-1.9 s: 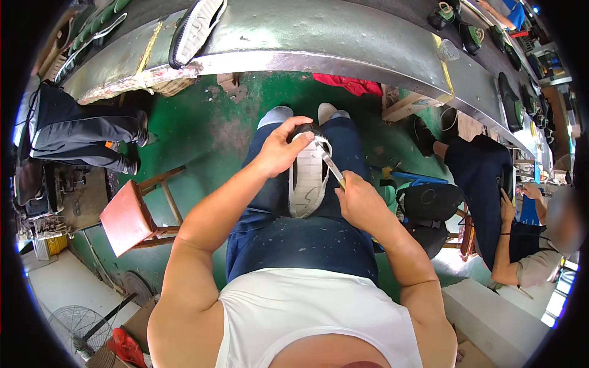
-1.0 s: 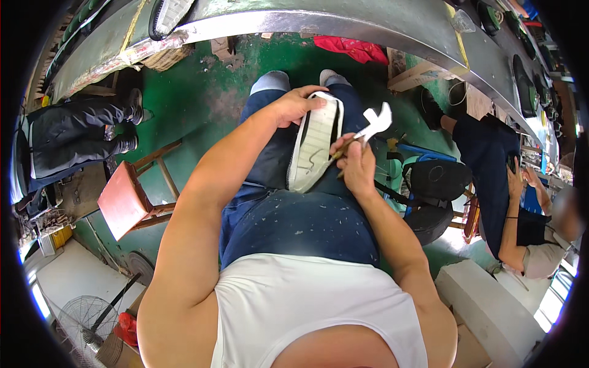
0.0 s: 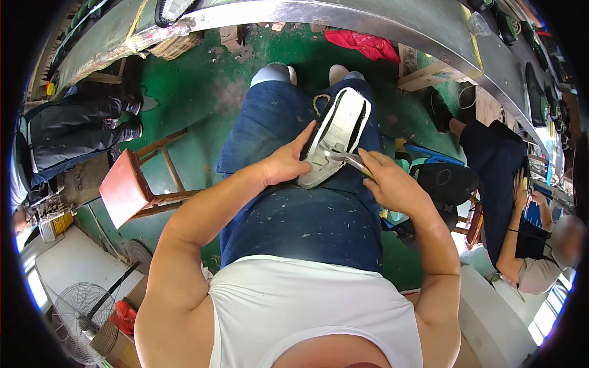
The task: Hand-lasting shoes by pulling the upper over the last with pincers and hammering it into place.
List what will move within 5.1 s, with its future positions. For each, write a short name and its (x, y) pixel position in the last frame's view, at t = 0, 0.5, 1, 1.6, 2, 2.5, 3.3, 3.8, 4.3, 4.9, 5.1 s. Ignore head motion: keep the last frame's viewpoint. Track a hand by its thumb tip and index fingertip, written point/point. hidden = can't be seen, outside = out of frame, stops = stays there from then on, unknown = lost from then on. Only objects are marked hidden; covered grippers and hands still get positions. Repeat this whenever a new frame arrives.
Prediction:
metal lasting pincers: (348, 159) (333, 161) (355, 141) (359, 117) (345, 149) (384, 154) (359, 137) (348, 144) (374, 138) (367, 142) (346, 163)
black shoe on green last: (335, 138) (331, 134) (338, 130) (340, 131) (336, 134) (346, 106) (333, 139) (331, 132) (335, 138) stops
left hand: (308, 167)/(315, 123) (303, 124)/(313, 124) (322, 137)/(325, 114) (334, 148)/(345, 121) (318, 153)/(309, 116) (362, 108)/(360, 57) (322, 123)/(320, 125) (332, 117)/(329, 100) (338, 126)/(345, 107) (336, 126)/(335, 113) (338, 127)/(337, 118)
right hand: (367, 179)/(362, 152) (347, 182)/(349, 169) (365, 162)/(368, 144) (362, 134)/(372, 136) (352, 162)/(357, 154) (373, 172)/(372, 164) (366, 161)/(373, 164) (346, 163)/(340, 164) (376, 150)/(366, 159) (373, 164)/(378, 167) (360, 181)/(365, 168)

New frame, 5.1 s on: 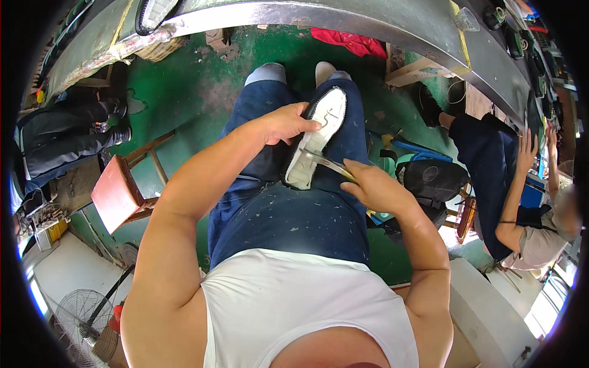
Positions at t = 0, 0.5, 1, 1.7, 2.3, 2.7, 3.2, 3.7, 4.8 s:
metal lasting pincers: (329, 164) (337, 175) (334, 179) (356, 153) (352, 147) (356, 141) (352, 129) (304, 101) (318, 121)
black shoe on green last: (316, 137) (318, 138) (320, 134) (304, 124) outside outside outside hidden hidden
black shoe on green last: (156, 14) (156, 14) (156, 14) (156, 14) (156, 14) outside (285, 126) (303, 145) (291, 138)
left hand: (321, 127)/(321, 118) (319, 144)/(316, 116) (308, 155)/(293, 121) (316, 94)/(314, 94) outside outside (295, 96)/(296, 58) (312, 107)/(318, 81) (290, 100)/(296, 80)
right hand: (343, 181)/(348, 168) (342, 192)/(346, 191) (345, 195)/(354, 194) (361, 162)/(347, 170) (361, 152)/(343, 162) (364, 149)/(347, 159) (333, 161)/(348, 141) (329, 113)/(331, 90) (320, 145)/(322, 140)

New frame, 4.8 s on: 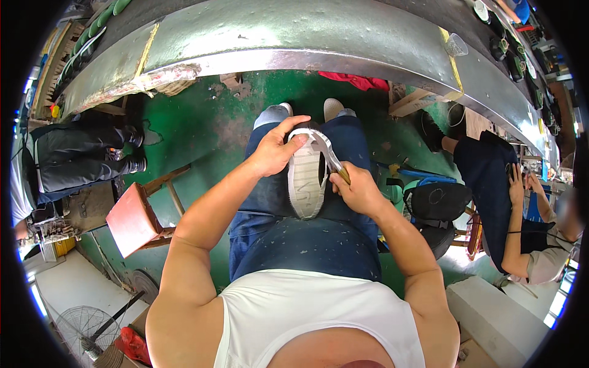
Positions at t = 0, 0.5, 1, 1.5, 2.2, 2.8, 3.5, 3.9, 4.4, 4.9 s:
metal lasting pincers: (330, 156) (343, 163) (349, 153) (357, 156) (334, 183) (337, 158) (338, 144) (337, 158) (367, 174) (354, 180)
black shoe on green last: (307, 172) (315, 172) (315, 171) (323, 170) (329, 169) (326, 161) (328, 161) (324, 164) (319, 138) (332, 170)
left hand: (306, 139)/(310, 120) (320, 137)/(323, 121) (310, 144)/(314, 136) (309, 183)/(319, 150) (309, 165)/(318, 160) (306, 154)/(308, 145) (326, 170)/(327, 143) (312, 177)/(301, 159) (316, 147)/(304, 101) (318, 147)/(329, 149)
right hand: (333, 177)/(334, 173) (350, 192)/(354, 188) (338, 176)/(351, 175) (348, 179)/(358, 166) (352, 203)/(357, 193) (352, 177)/(354, 161) (346, 154)/(354, 156) (341, 174)/(344, 173) (360, 195)/(358, 190) (368, 200)/(368, 176)

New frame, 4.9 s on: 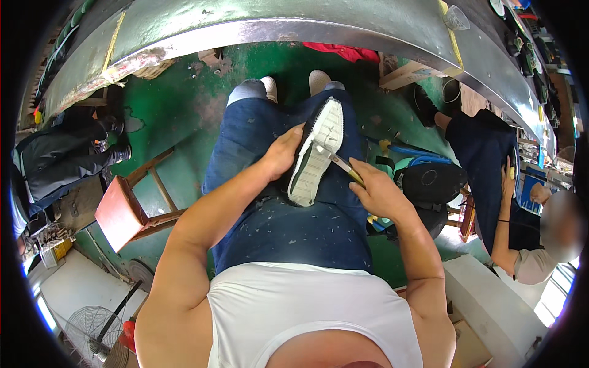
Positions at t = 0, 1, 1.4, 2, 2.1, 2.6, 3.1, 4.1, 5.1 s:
metal lasting pincers: (339, 162) (326, 155) (355, 149) (341, 169) (327, 172) (334, 182) (337, 201) (352, 164) (341, 193)
black shoe on green last: (315, 151) (306, 149) (309, 150) (308, 150) (309, 151) (314, 153) (317, 153) (308, 76) (311, 53)
left hand: (299, 126)/(312, 127) (310, 126)/(304, 120) (317, 129)/(308, 123) (325, 133)/(308, 124) (324, 133)/(311, 125) (316, 160)/(307, 127) (309, 177)/(292, 136) (263, 58)/(312, 68) (265, 25)/(321, 26)
right hand: (354, 184)/(355, 158) (325, 173)/(322, 175) (361, 160)/(354, 165) (353, 182)/(358, 183) (342, 186)/(348, 174) (346, 199)/(352, 198) (348, 203)/(352, 216) (358, 176)/(346, 185) (353, 181)/(360, 162)

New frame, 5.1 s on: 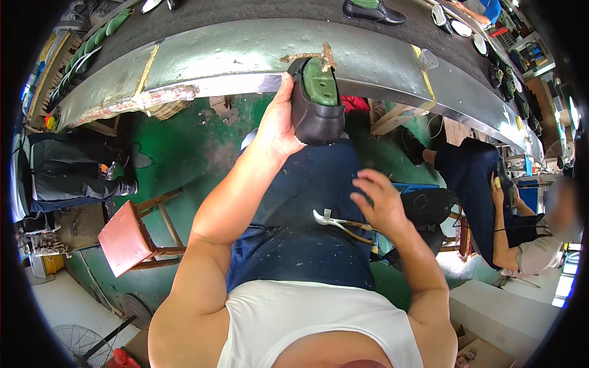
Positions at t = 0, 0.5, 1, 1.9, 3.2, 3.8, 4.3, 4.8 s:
metal lasting pincers: (342, 225) (342, 225) (342, 225) hidden (329, 230) (352, 193) (323, 184) (319, 178)
black shoe on green last: (316, 99) (309, 96) outside (349, 12) stops
black shoe, white insole marked 2: hidden outside outside outside (222, 50) (298, 173) (298, 187) (296, 187)
black shoe with white insole: hidden outside outside outside (193, 42) stops
left hand: (283, 76)/(323, 78) (285, 71)/(322, 73) outside outside (244, 37)/(231, 18) (296, 147)/(295, 120) (295, 162)/(298, 138) (293, 161)/(300, 139)
right hand: (353, 199)/(357, 183) (349, 111)/(356, 82) (373, 77)/(386, 61) (378, 89)/(388, 74) (339, 232)/(345, 217) (348, 214)/(343, 204) (324, 209)/(317, 203) (325, 199)/(326, 189)

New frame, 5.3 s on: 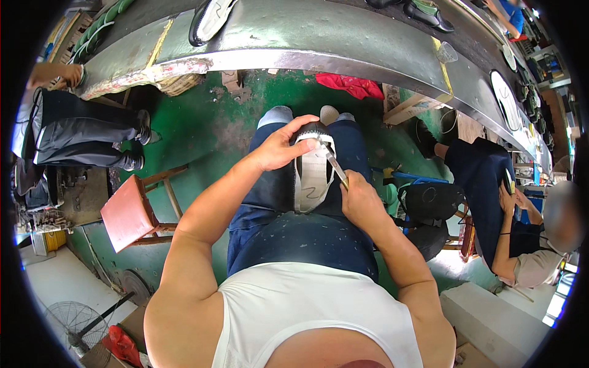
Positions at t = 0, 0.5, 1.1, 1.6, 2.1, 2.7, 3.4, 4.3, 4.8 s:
metal lasting pincers: (335, 165) (341, 154) (369, 177) (345, 186) (334, 188) (361, 158) (358, 178) (350, 168) (337, 171)
black shoe, white insole marked 2: (313, 169) (316, 168) (314, 166) (326, 168) (329, 165) (329, 162) (328, 154) (332, 168) (324, 163)
left hand: (313, 141)/(319, 120) (320, 142)/(328, 118) (321, 134)/(320, 128) (309, 186)/(316, 153) (306, 157)/(308, 154) (324, 168)/(334, 148) (304, 184)/(307, 144) (323, 167)/(320, 162) (325, 146)/(326, 136)
right hand: (342, 186)/(347, 176) (344, 169)/(347, 175) (360, 186)/(348, 187) (354, 203)/(353, 187) (348, 203)/(349, 189) (362, 178)/(365, 179) (354, 196)/(355, 191) (360, 185)/(365, 169) (336, 188)/(337, 189)

